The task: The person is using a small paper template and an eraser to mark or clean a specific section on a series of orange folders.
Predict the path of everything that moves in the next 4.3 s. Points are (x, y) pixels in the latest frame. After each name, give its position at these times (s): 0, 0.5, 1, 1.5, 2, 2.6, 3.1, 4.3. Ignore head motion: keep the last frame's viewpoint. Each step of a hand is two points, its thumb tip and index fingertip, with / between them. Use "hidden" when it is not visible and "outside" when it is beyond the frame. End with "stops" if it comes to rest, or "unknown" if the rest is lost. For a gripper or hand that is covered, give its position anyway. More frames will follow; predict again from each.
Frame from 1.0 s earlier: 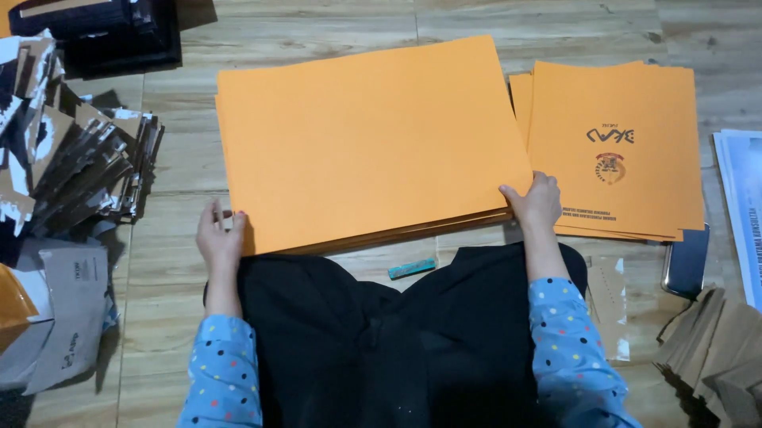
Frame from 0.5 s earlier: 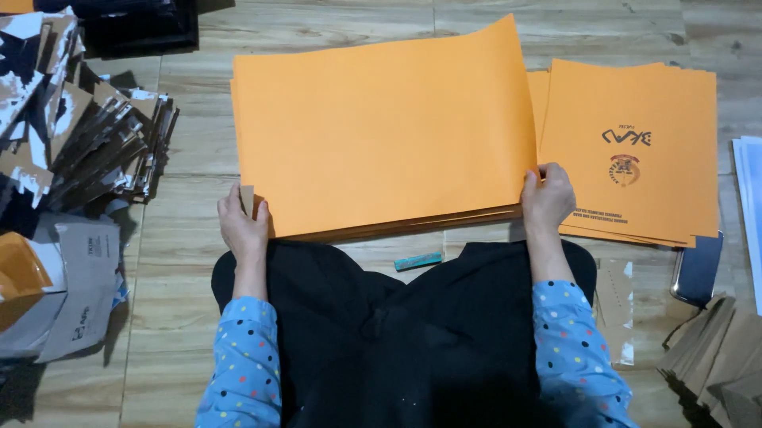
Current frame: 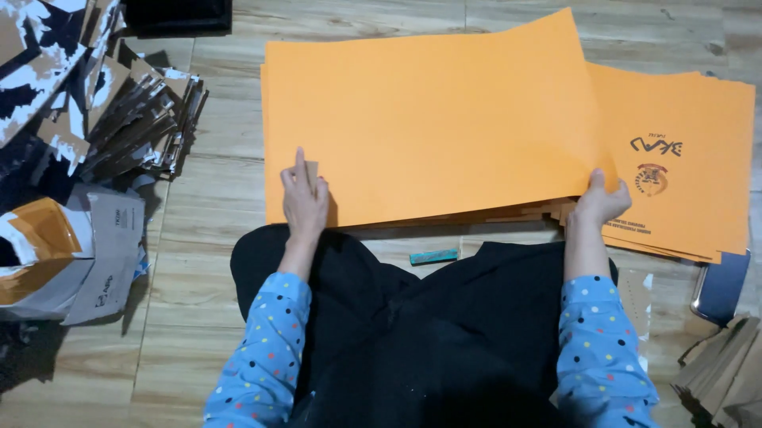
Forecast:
orange paper folder: (435, 128) (452, 129) (414, 126) (401, 125) (395, 123) (378, 127) (371, 128) (372, 130)
small brown paper template: (312, 177) (356, 182) (349, 188) (350, 193) (350, 189) (339, 195) stops
left hand: (319, 180)/(301, 150) (370, 189)/(343, 158) (354, 228)/(345, 168) (355, 235)/(351, 174) (352, 219)/(347, 172) (339, 226)/(334, 168) (339, 226)/(336, 183) (332, 210)/(338, 187)
right hand: (594, 166)/(612, 173) (638, 168)/(654, 168) (454, 196)/(443, 175) (407, 206)/(396, 189) (407, 199)/(395, 183) (373, 214)/(362, 195) (362, 219)/(352, 198) (360, 221)/(353, 204)

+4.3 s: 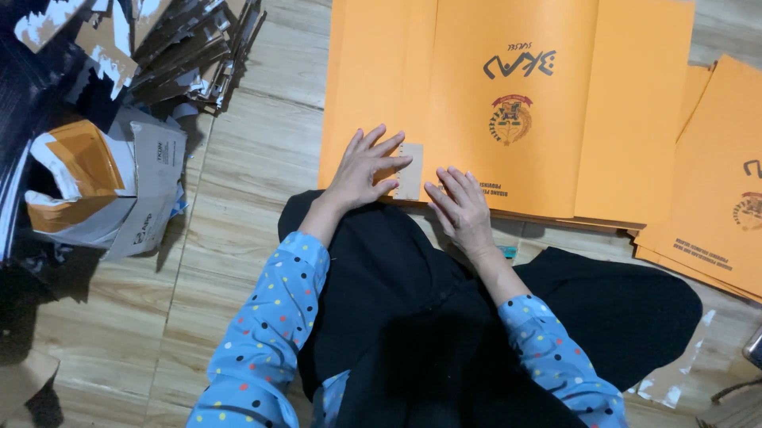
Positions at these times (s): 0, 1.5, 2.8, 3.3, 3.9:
left hand: (398, 185)/(411, 160) (399, 186)/(401, 130) (399, 185)/(405, 139) (414, 184)/(404, 171) (425, 190)/(405, 165)
right hand: (429, 205)/(426, 184) (443, 174)/(468, 137) (446, 170)/(489, 127) (445, 170)/(490, 127) (490, 148)/(560, 112)

